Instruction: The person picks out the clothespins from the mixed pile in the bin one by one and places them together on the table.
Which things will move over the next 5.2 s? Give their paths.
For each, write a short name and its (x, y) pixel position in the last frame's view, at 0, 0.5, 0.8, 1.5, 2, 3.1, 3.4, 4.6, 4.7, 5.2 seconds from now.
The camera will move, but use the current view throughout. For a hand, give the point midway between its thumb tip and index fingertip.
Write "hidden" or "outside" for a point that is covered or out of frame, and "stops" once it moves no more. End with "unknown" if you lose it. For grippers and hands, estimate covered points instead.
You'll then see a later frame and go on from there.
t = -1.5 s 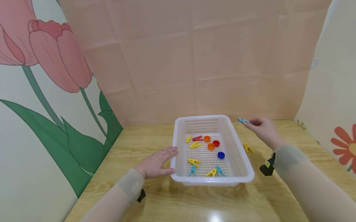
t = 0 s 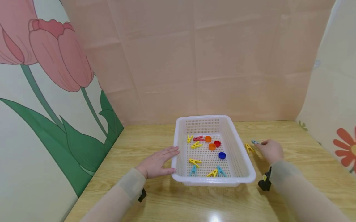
blue clothespin: (255, 142) (255, 146) (255, 146) (255, 146) (255, 146) (257, 151) stops
right hand: (265, 145) (265, 149) (265, 151) (264, 152) (264, 153) (267, 143) (266, 134) (235, 110) (231, 112) (214, 119)

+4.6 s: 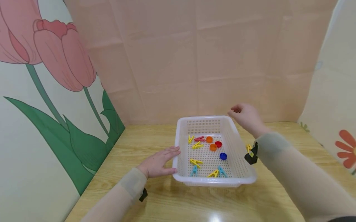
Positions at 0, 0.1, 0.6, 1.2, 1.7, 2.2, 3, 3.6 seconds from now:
right hand: (236, 111) (232, 112) (215, 120) (206, 131) (202, 149) (204, 160) (205, 165) (206, 162)

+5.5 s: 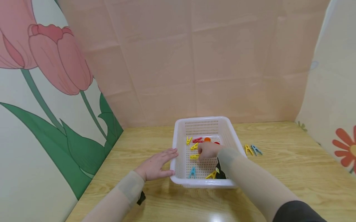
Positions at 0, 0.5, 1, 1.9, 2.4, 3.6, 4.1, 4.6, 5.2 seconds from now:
yellow clothespin: hidden (194, 152) (198, 137) (242, 123) (259, 129) (268, 142) (265, 145) stops

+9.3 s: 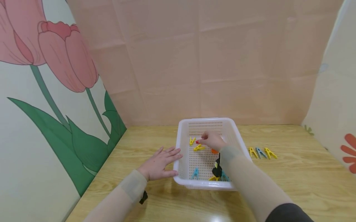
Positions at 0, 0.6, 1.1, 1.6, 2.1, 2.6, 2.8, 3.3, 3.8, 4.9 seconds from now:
yellow clothespin: (199, 148) (197, 148) (198, 148) (199, 151) (200, 151) (200, 152) (200, 152) (198, 146) (200, 141) (205, 130)
right hand: (206, 141) (205, 150) (207, 154) (209, 155) (209, 155) (210, 156) (210, 155) (208, 149) (209, 143) (215, 133)

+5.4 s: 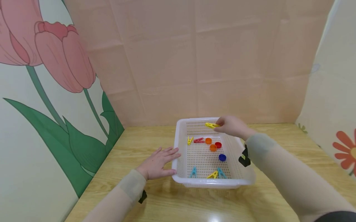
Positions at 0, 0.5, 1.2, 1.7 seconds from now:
yellow clothespin: (212, 125) (226, 122) (252, 125) (261, 131)
right hand: (222, 128) (236, 125) (260, 128) (270, 134)

